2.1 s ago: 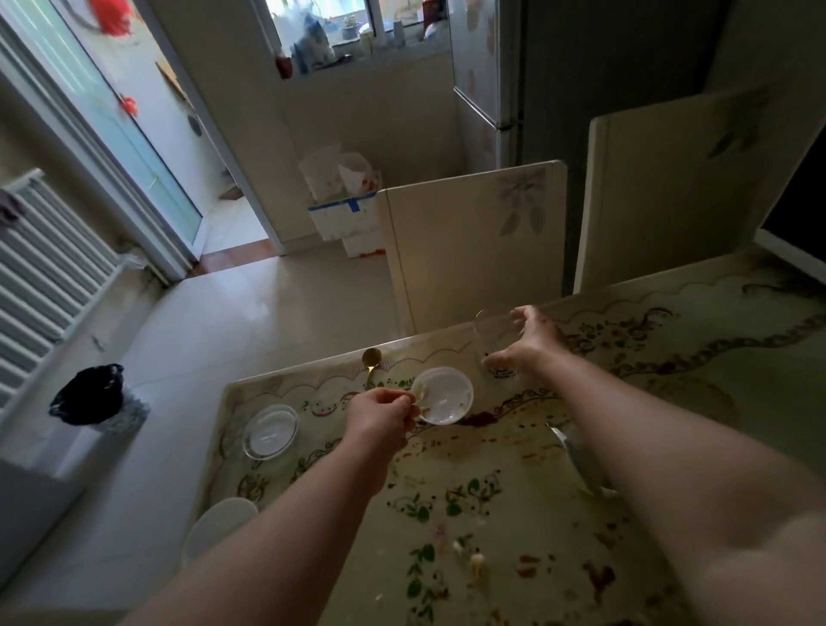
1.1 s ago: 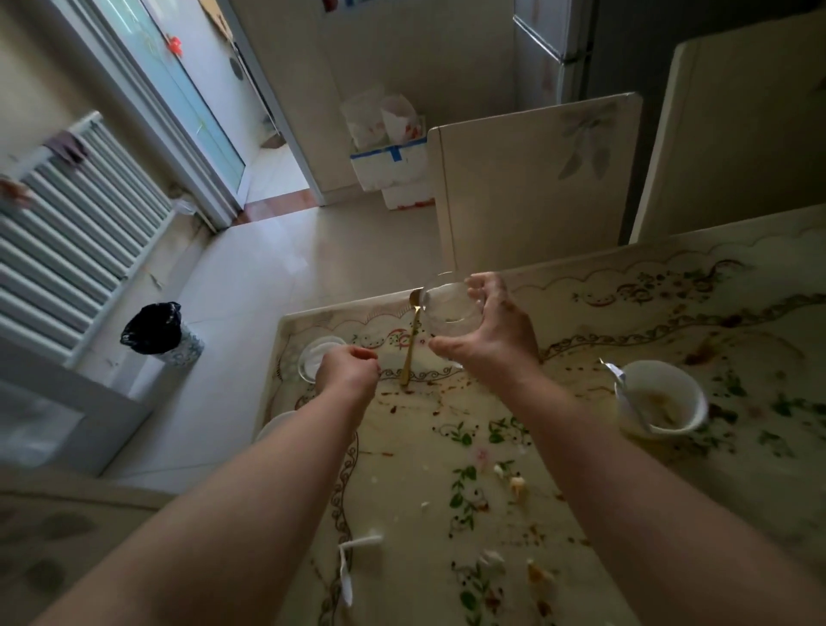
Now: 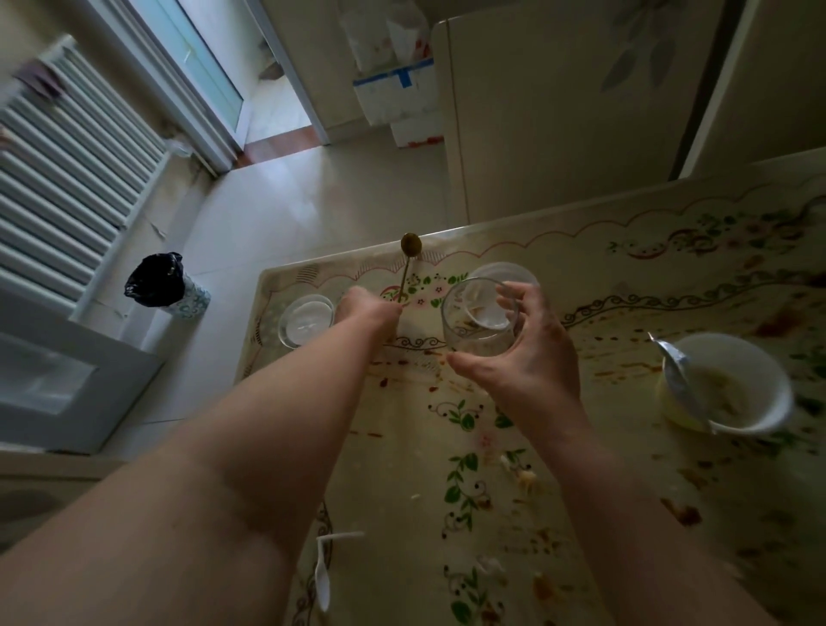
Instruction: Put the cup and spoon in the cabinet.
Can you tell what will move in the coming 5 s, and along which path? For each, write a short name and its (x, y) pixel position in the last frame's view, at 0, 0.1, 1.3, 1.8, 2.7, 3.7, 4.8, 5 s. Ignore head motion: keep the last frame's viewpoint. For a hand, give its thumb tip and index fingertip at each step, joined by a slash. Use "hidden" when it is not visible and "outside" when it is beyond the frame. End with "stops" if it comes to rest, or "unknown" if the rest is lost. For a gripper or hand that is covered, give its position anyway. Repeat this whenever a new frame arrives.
clear glass cup: (479, 318) (478, 320) (428, 570) outside hidden hidden hidden hidden
gold metal spoon: (407, 267) (408, 262) (233, 616) outside hidden hidden hidden hidden
left hand: (400, 303)/(385, 312) (395, 293)/(384, 304) (132, 570)/(154, 576) outside unknown
right hand: (443, 355)/(493, 284) (444, 357)/(494, 286) outside/(422, 579) unknown

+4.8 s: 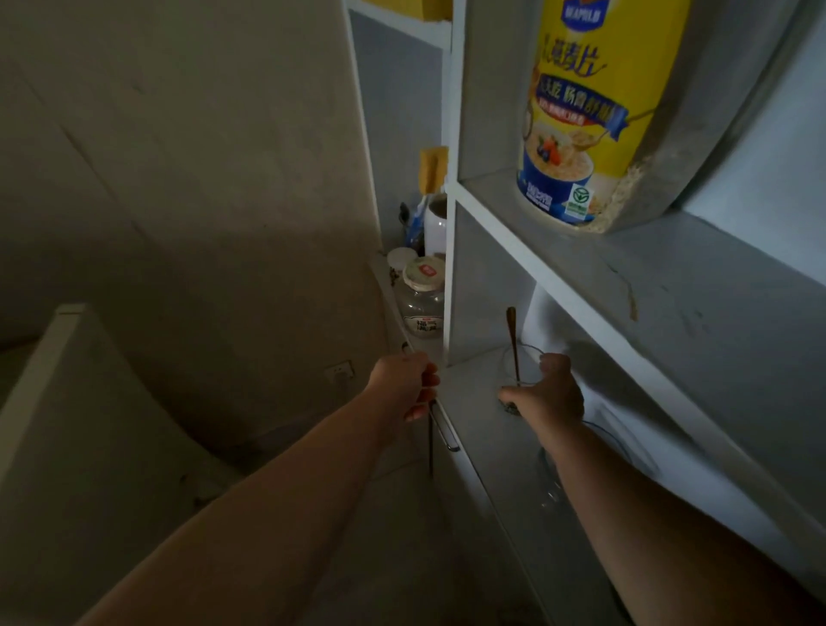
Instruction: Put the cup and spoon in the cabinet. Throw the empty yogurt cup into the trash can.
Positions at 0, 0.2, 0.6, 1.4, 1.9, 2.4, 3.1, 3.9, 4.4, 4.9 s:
clear glass cup: (521, 376) (524, 378) (535, 393) stops
left hand: (422, 355)/(436, 369) (420, 358)/(433, 371) (393, 365)/(406, 381) outside unknown
right hand: (503, 395)/(539, 357) (511, 395)/(546, 361) (492, 378)/(565, 345) (181, 535)/(160, 533) unknown

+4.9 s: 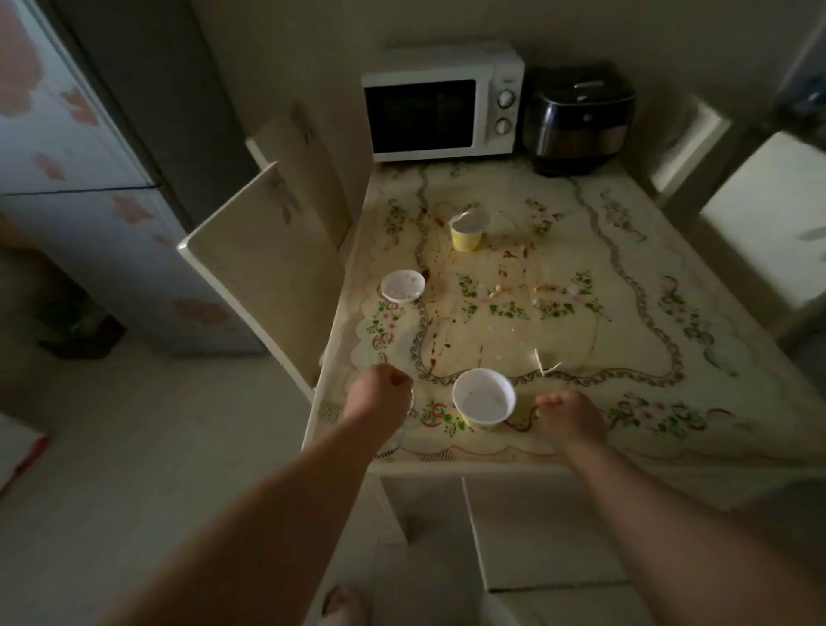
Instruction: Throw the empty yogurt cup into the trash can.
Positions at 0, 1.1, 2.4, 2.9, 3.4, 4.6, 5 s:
clear-rimmed round plastic lid: (387, 400) (387, 400) (387, 400) (387, 400) (379, 404) (389, 325) (401, 288)
left hand: (401, 384)/(411, 390) (413, 331)/(415, 337) (402, 351)/(401, 357) (368, 355)/(371, 362) (365, 380)/(377, 371) (389, 271)/(396, 268) (397, 276)/(409, 268)
right hand: (544, 401)/(540, 402) (545, 356)/(543, 357) (475, 376)/(480, 371) (408, 408)/(408, 411) (401, 403)/(407, 413) (395, 342)/(392, 341) (401, 302)/(399, 306)

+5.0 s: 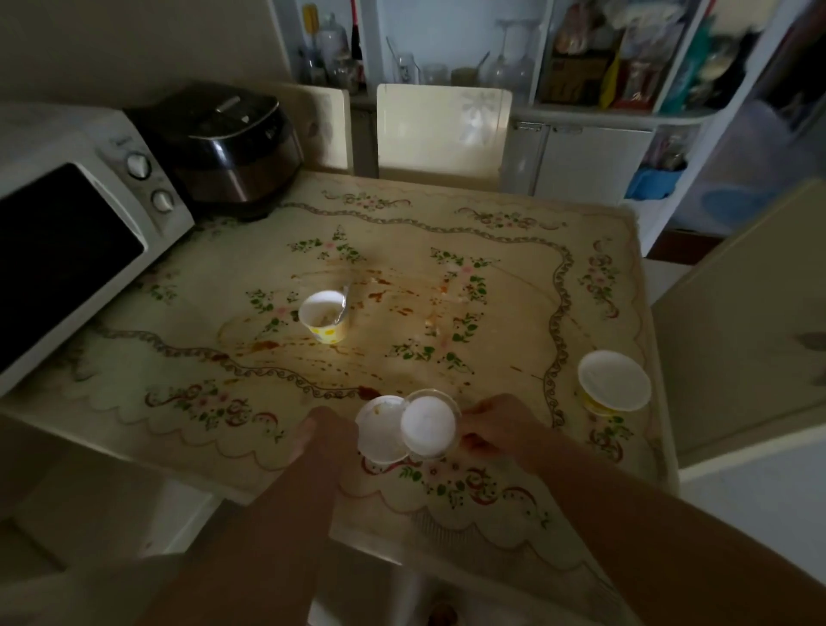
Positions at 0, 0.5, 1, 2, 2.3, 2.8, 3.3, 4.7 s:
clear-rimmed round plastic lid: (429, 423) (384, 424) (446, 431) (510, 360) (494, 348) (496, 347) (491, 340) (487, 321)
shallow white plastic dish: (381, 430) (377, 427) (443, 435) (511, 363) (498, 349) (502, 347) (497, 341) (493, 321)
small orange food scrap: (431, 325) (431, 325) (431, 325) (431, 325) (444, 327) (465, 331) (487, 335) (482, 317)
left hand: (351, 433)/(334, 414) (341, 428)/(331, 431) (409, 432)/(397, 438) (431, 326)/(421, 326) (447, 324)/(421, 313) (432, 320)/(424, 319) (466, 312)/(465, 311) (484, 295)/(486, 289)
right hand: (456, 430)/(460, 435) (425, 421)/(429, 438) (473, 412)/(467, 424) (529, 363)/(521, 368) (511, 352)/(508, 354) (514, 346)/(511, 353) (511, 340)/(506, 348) (504, 320)/(501, 327)

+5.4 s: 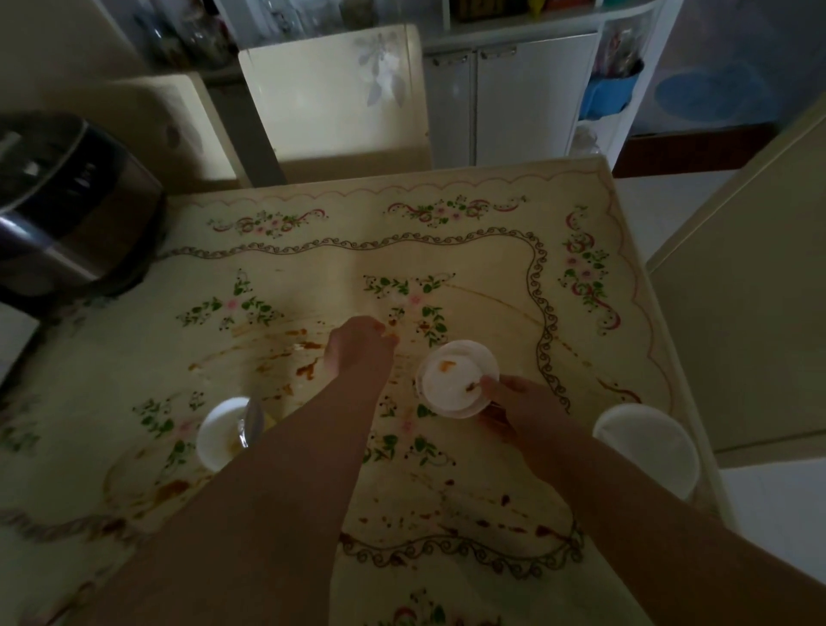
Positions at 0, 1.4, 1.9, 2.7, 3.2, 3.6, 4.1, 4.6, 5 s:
clear-rimmed round plastic lid: (456, 379) (424, 427) (386, 394) (352, 356) (374, 395) (431, 434) (493, 513) (524, 548) (539, 586)
shallow white plastic dish: (463, 376) (427, 426) (390, 390) (357, 354) (377, 391) (435, 431) (498, 509) (528, 544) (545, 583)
small orange food scrap: (447, 365) (410, 416) (374, 382) (341, 343) (362, 382) (418, 421) (479, 502) (508, 536) (519, 568)
left hand: (393, 330)/(382, 326) (353, 416)/(359, 419) (297, 304)/(296, 306) (292, 348)/(284, 342) (347, 382)/(345, 374) (350, 380)/(350, 381) (339, 455)/(352, 452) (409, 522)/(408, 510) (427, 619)/(422, 599)
right hand: (480, 379)/(476, 381) (447, 427)/(441, 430) (407, 394)/(405, 397) (373, 354)/(370, 357) (396, 391)/(393, 399) (454, 433)/(451, 442) (522, 510)/(510, 531) (555, 545)/(543, 558) (575, 583)/(569, 596)

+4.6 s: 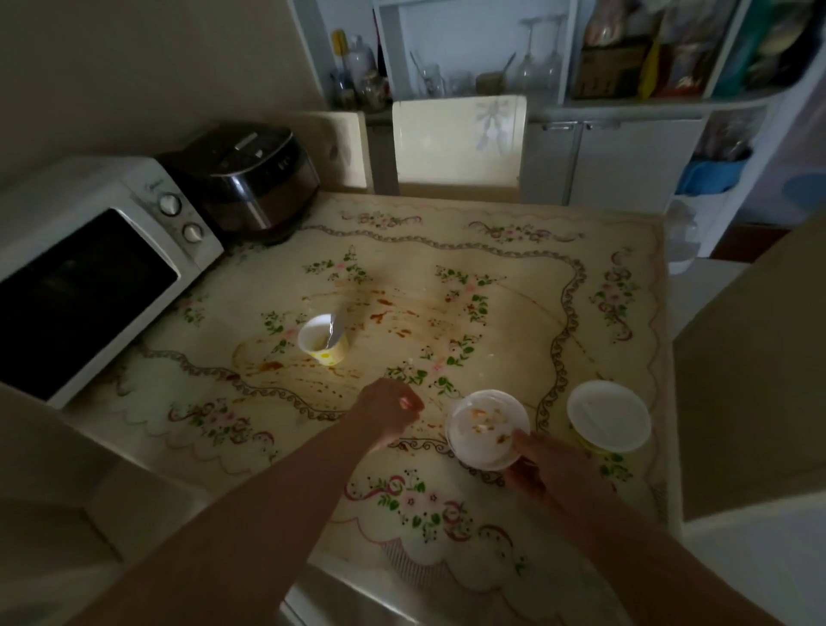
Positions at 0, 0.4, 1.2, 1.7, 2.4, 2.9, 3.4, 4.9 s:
clear-rimmed round plastic lid: (488, 430) (489, 444) (427, 391) (440, 380) (510, 387) (612, 407) (614, 411) (568, 407)
shallow white plastic dish: (492, 428) (493, 443) (430, 391) (443, 380) (514, 387) (619, 408) (621, 412) (574, 409)
yellow yogurt cup with peeled foil: (324, 339) (324, 339) (324, 339) (322, 336) (394, 314) (540, 334) (558, 340) (528, 336)
open yellow yogurt cup with white inside: (608, 417) (608, 417) (608, 417) (608, 417) (608, 417) (608, 417) (608, 417) (568, 421)
small orange food scrap: (479, 417) (479, 430) (419, 379) (433, 368) (504, 372) (609, 391) (612, 395) (566, 390)
left hand: (418, 406)/(420, 403) (411, 452)/(412, 445) unknown
right hand: (510, 434)/(499, 440) (513, 448)/(507, 457) (442, 395)/(441, 402) (457, 386)/(453, 390) (530, 397)/(525, 401) (638, 415)/(639, 422) (643, 417)/(654, 434) (592, 426)/(589, 439)

